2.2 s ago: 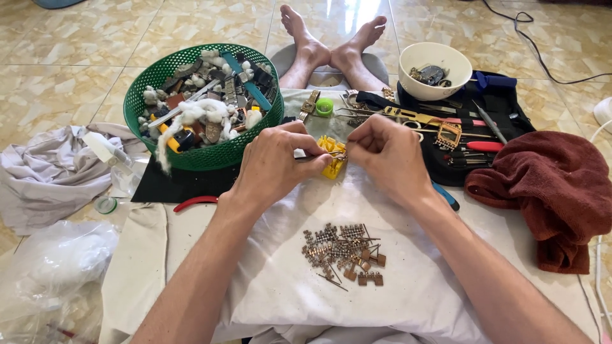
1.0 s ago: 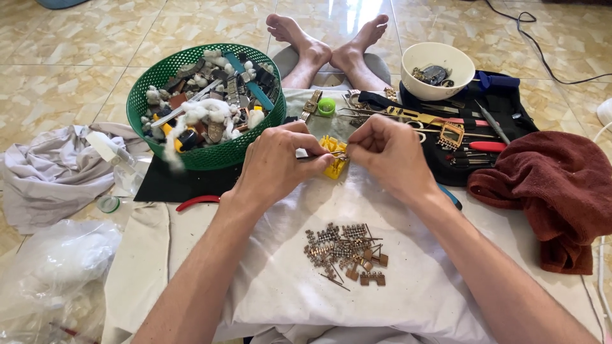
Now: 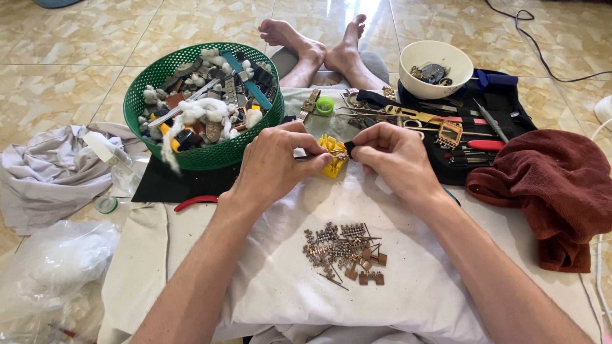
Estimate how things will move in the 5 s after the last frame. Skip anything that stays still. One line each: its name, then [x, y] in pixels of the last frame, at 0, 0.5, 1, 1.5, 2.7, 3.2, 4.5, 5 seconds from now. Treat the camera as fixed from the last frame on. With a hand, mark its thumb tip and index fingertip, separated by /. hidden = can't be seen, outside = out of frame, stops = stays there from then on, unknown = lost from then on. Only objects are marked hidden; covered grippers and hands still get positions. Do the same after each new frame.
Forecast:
right hand: [358, 156]/[352, 141] [352, 156]/[351, 143] [354, 156]/[352, 143] [354, 152]/[352, 141] [348, 150]/[350, 143] stops

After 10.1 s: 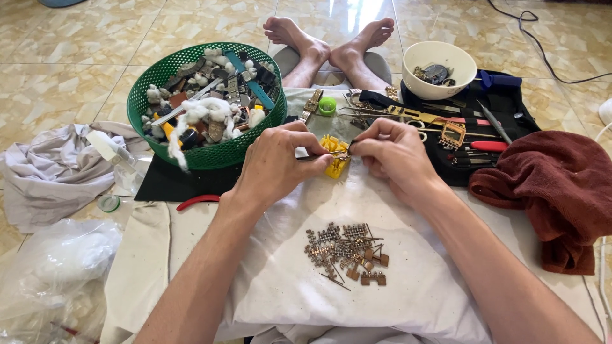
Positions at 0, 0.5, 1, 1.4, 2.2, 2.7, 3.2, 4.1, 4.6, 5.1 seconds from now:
small black abrasive pad: [352, 146] [355, 144] [353, 145] [351, 141] [362, 137] [361, 141] [357, 144] stops
right hand: [353, 149]/[354, 140] [356, 146]/[356, 138] [358, 143]/[361, 138] [352, 144]/[354, 137] [364, 138]/[367, 133] [360, 143]/[363, 136] stops

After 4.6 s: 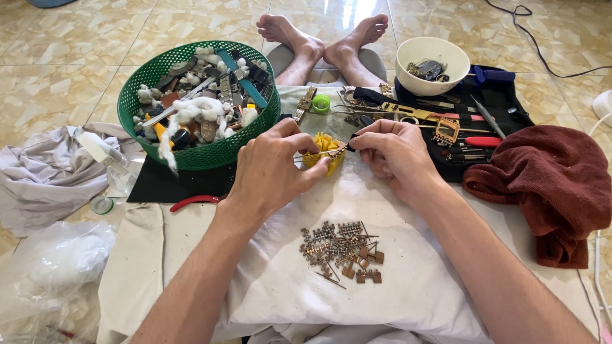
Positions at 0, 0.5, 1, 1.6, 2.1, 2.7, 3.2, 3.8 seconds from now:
small black abrasive pad: [351, 143] [351, 143] [352, 142] [355, 139] [342, 140] [339, 140] [338, 141] [347, 138]
left hand: [328, 159]/[317, 153] [319, 158]/[312, 153] [318, 151]/[311, 150] [315, 146]/[312, 148] [323, 152]/[318, 151] stops
right hand: [354, 145]/[357, 137] [355, 144]/[357, 136] [356, 143]/[357, 134] [357, 140]/[358, 131] [346, 142]/[344, 134] [345, 140]/[342, 130] [341, 142]/[336, 131] [351, 138]/[347, 128]

